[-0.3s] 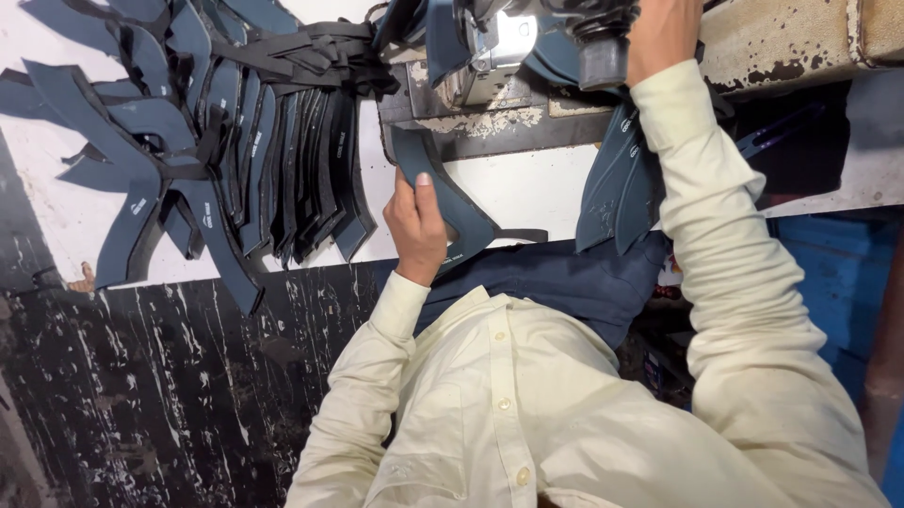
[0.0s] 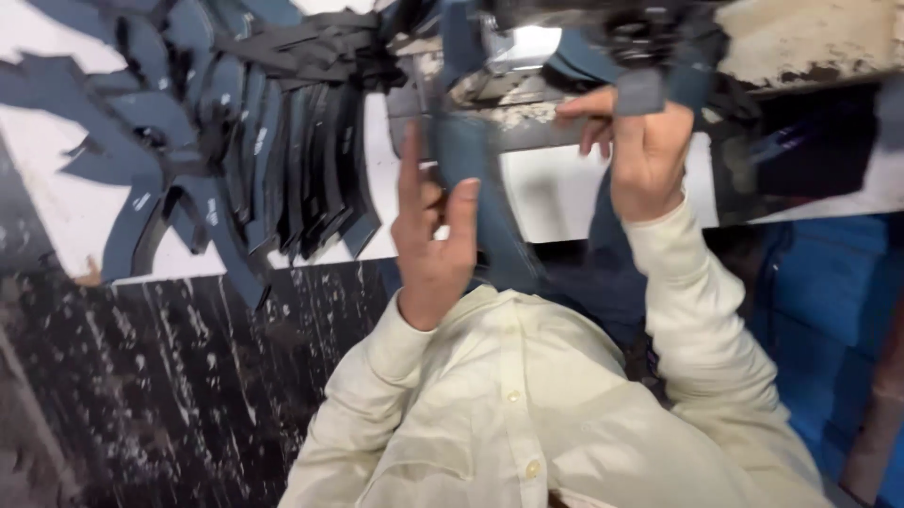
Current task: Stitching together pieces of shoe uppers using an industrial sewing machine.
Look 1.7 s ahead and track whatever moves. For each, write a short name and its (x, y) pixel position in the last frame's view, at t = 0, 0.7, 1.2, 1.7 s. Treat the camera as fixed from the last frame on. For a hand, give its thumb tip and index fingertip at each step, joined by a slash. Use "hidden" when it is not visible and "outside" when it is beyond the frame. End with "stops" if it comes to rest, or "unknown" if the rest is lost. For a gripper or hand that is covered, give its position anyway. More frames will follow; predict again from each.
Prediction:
blue shoe upper piece with black strap: (480, 190) (504, 168) (486, 144) (467, 93)
left hand: (465, 184)/(435, 134) (475, 113)/(451, 61) (477, 176)/(450, 113) (460, 78)/(442, 21)
right hand: (617, 95)/(571, 106) (513, 105)/(506, 81) (511, 106)/(506, 80) (503, 103)/(502, 83)

